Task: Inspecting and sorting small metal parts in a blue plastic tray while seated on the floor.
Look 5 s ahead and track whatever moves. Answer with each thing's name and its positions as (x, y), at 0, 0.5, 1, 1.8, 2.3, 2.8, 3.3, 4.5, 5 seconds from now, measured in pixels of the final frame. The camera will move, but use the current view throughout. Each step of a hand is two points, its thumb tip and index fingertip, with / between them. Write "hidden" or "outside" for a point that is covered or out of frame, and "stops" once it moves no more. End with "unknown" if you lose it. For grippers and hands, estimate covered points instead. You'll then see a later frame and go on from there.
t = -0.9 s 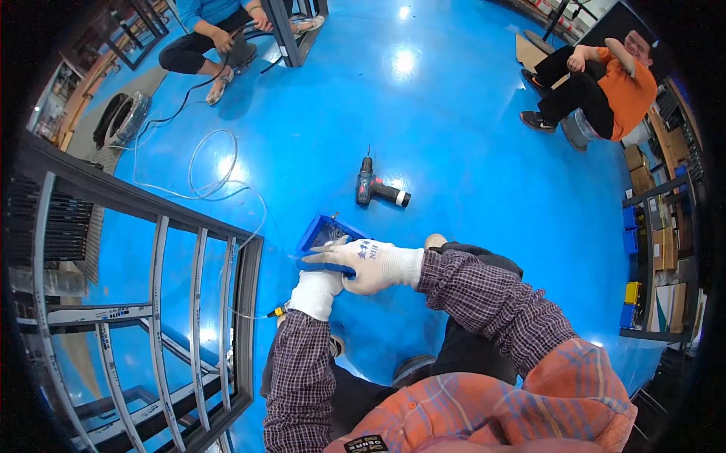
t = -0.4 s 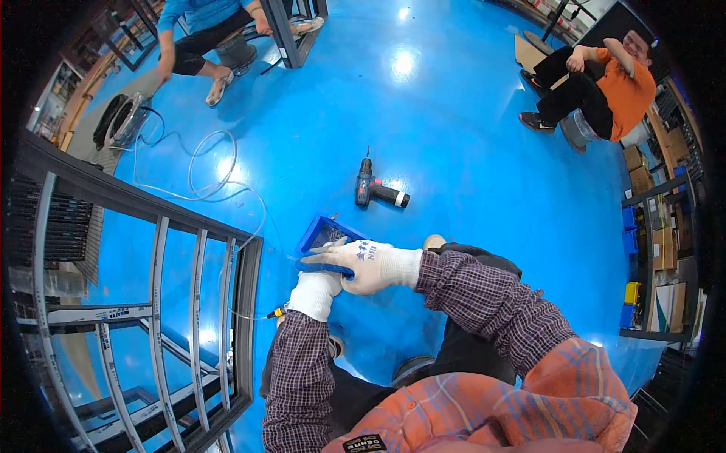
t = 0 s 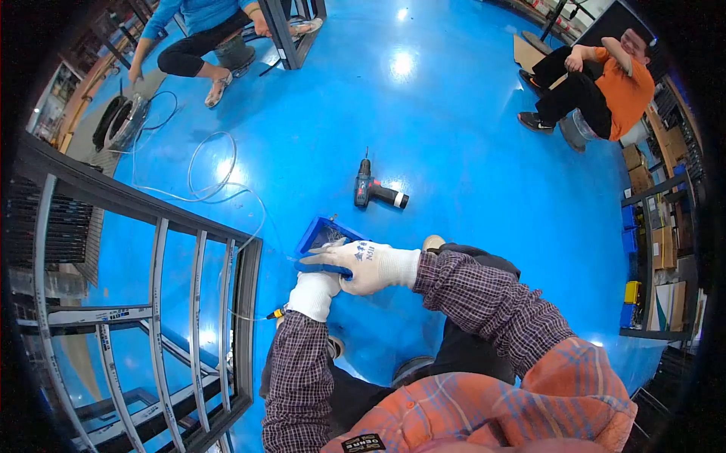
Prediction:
right hand: (345, 279)/(302, 262) (345, 278)/(306, 262) (346, 273)/(305, 259) (337, 268)/(295, 244) (330, 251)/(297, 217) (327, 276)/(301, 262) stops

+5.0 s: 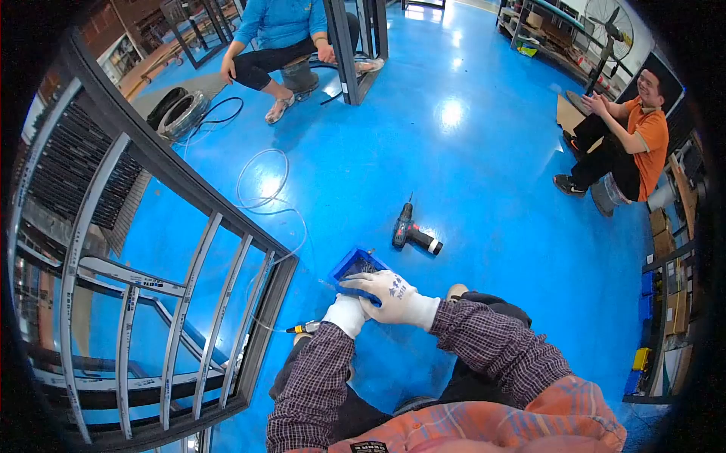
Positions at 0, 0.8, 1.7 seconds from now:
left hand: (377, 311)/(372, 293) (376, 316)/(373, 300) (380, 296)/(367, 286)

